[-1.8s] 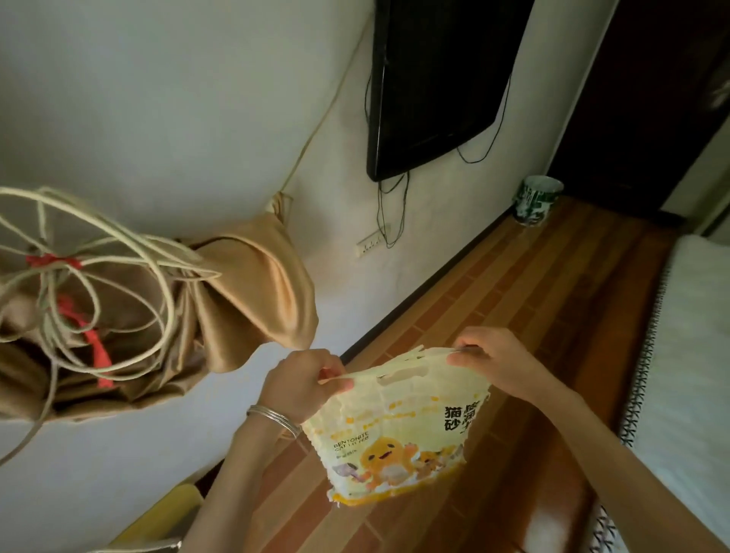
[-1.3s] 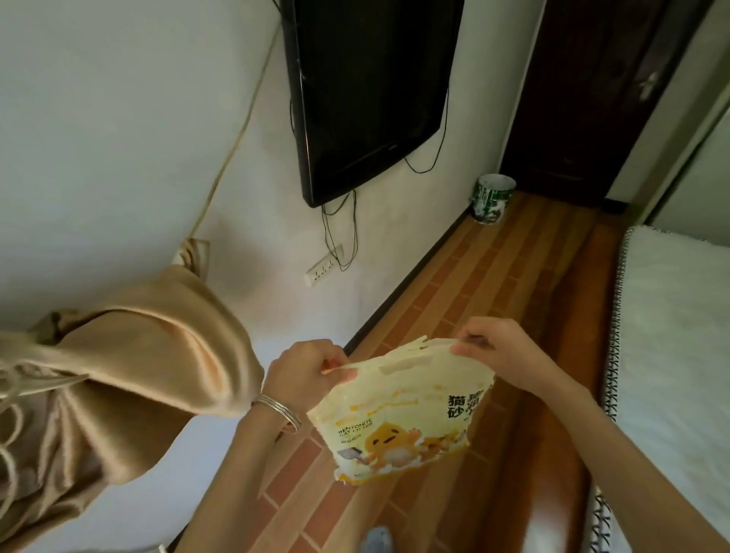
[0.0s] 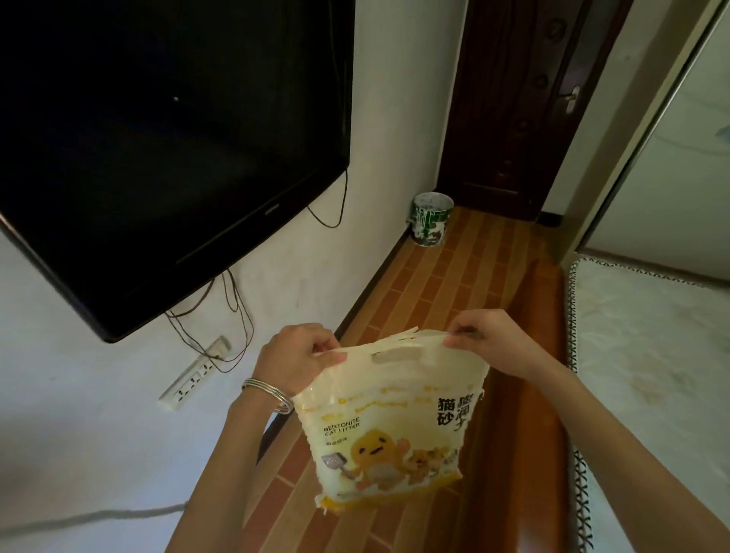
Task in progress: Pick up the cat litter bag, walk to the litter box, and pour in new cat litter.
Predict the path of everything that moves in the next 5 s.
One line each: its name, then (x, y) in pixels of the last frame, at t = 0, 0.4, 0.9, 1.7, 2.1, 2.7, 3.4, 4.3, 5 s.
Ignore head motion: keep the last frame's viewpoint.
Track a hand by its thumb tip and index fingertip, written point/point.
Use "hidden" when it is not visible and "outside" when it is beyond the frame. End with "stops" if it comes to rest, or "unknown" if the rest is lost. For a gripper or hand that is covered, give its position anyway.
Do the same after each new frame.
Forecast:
yellow cat litter bag: (391, 420) (419, 367) (412, 318) (409, 277) (404, 258) (391, 255) (372, 292) (356, 315) (359, 314)
left hand: (347, 354)/(339, 360) (397, 298)/(394, 301) (402, 232)/(400, 231) (408, 193)/(410, 190) (412, 184)/(413, 180) (394, 184)/(391, 186) (373, 235)/(372, 236) (353, 279)/(351, 278) (365, 204)/(354, 204)
right hand: (441, 339)/(444, 341) (472, 279)/(476, 282) (458, 226)/(463, 229) (445, 185)/(447, 186) (438, 168)/(437, 169) (414, 168)/(414, 168) (384, 216)/(385, 217) (366, 254)/(364, 255) (377, 202)/(363, 194)

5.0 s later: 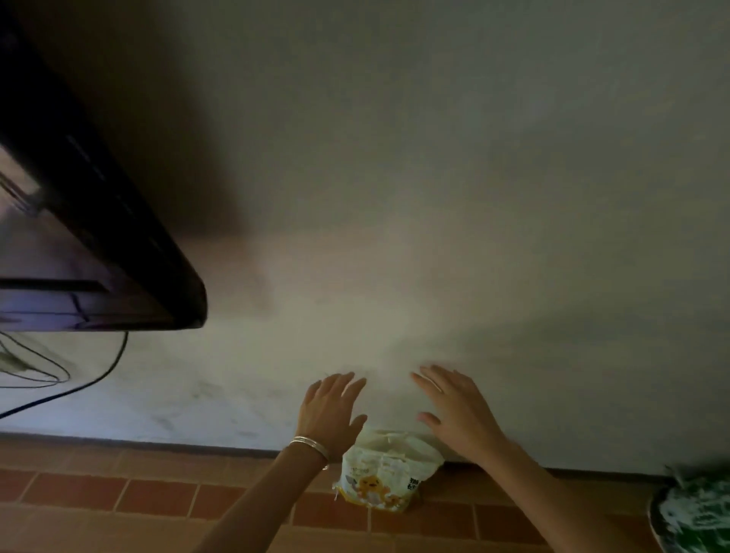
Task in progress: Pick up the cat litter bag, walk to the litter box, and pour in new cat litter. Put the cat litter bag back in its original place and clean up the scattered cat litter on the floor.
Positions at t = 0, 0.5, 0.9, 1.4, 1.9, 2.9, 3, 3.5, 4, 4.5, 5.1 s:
left hand: (365, 408)/(363, 377) (365, 441)/(339, 366) outside/(209, 538) outside unknown
right hand: (420, 427)/(414, 380) (438, 403)/(430, 328) outside/(349, 457) outside outside outside outside outside outside outside outside

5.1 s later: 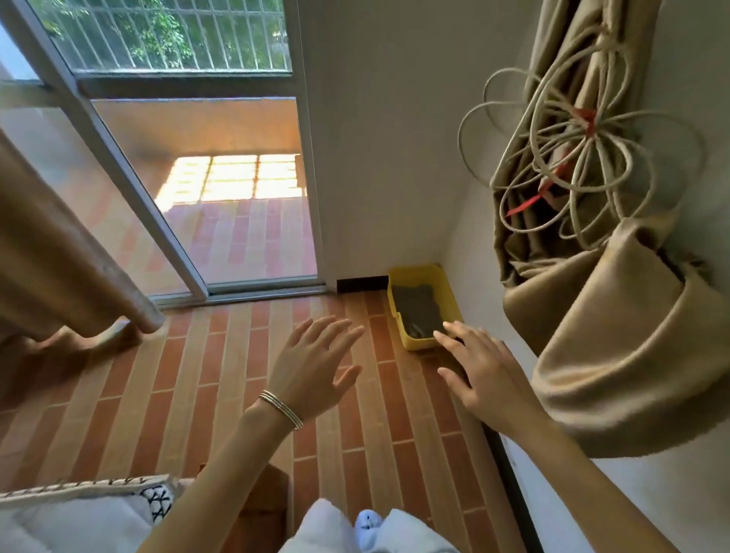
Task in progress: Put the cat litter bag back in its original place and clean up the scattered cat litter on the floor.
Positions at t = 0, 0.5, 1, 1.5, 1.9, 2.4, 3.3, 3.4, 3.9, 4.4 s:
left hand: (361, 366)/(358, 336) (339, 254)/(343, 242) (330, 197)/(339, 183) (362, 161)/(375, 154) (373, 148)/(389, 150) (373, 172)/(390, 176) (390, 311)/(403, 315) (390, 325)/(403, 328) (388, 351)/(400, 353) (404, 355)/(408, 358)
right hand: (440, 370)/(438, 337) (396, 272)/(399, 250) (380, 227)/(388, 210) (396, 178)/(405, 172) (401, 170)/(414, 170) (389, 197)/(407, 198) (401, 333)/(418, 329) (402, 344)/(417, 341) (398, 368)/(411, 364) (398, 380)/(408, 376)

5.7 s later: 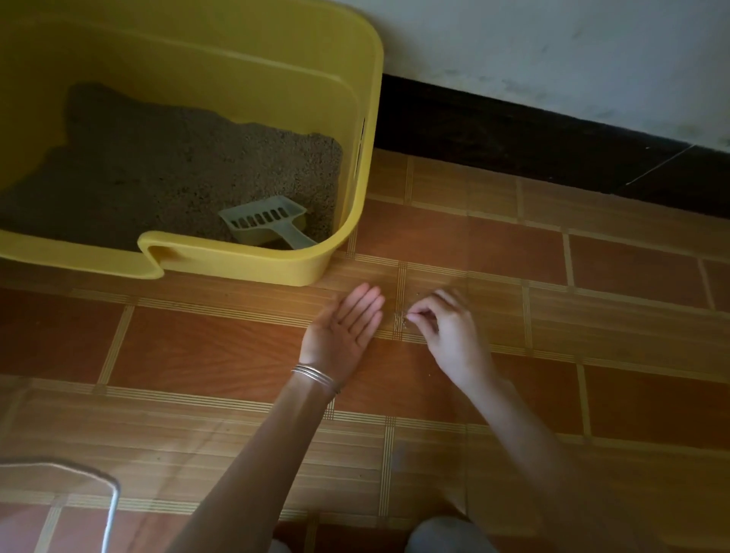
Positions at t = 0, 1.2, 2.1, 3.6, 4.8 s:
left hand: (342, 298)/(374, 291) (343, 320)/(376, 310) (334, 307)/(364, 295) (342, 309)/(371, 298) (334, 307)/(360, 291)
right hand: (408, 314)/(412, 316) (424, 372)/(429, 370) (400, 326)/(410, 311) (396, 322)/(403, 310) (405, 313)/(412, 294)

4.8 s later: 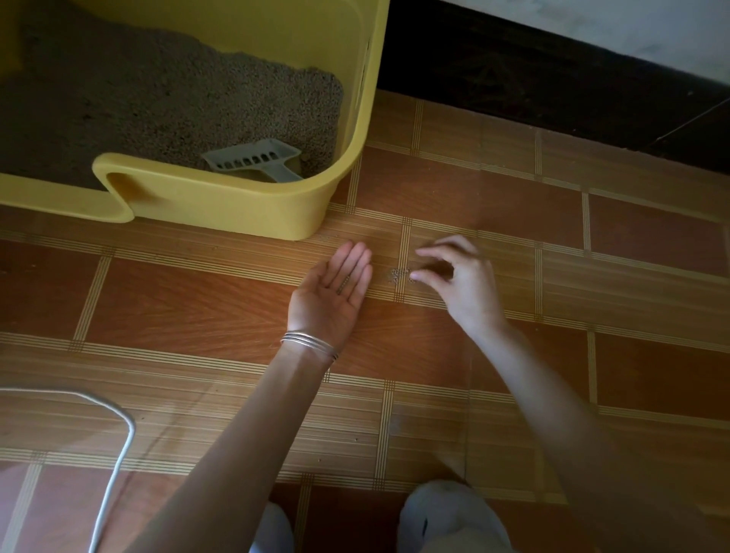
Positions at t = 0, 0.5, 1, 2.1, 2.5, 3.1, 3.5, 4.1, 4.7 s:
small bunch of grey cat litter granules: (396, 275) (394, 279) (359, 274) (342, 292) (346, 291) (334, 288) stops
right hand: (408, 273)/(416, 254) (389, 278)/(394, 273) (364, 267)/(367, 268) (399, 276)/(405, 276) (357, 266)/(357, 264) (381, 290)/(388, 270) (390, 279)/(394, 277) (386, 271)/(387, 256) (397, 281)/(401, 267)

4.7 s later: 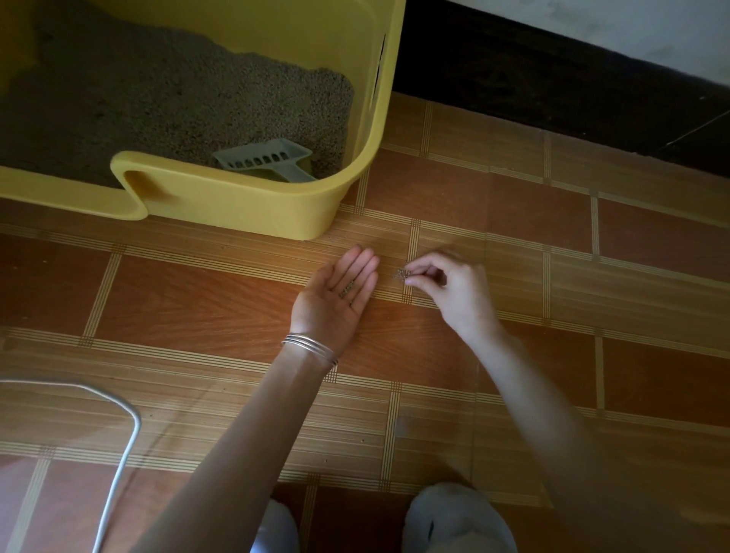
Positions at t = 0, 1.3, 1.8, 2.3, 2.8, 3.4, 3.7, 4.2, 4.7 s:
right hand: (406, 282)/(409, 269) (400, 271)/(405, 274) (355, 266)/(355, 266) (407, 289)/(414, 263) (390, 280)/(395, 272) (399, 264)/(400, 270) (356, 285)/(353, 281) (408, 278)/(410, 273) (396, 280)/(405, 266)

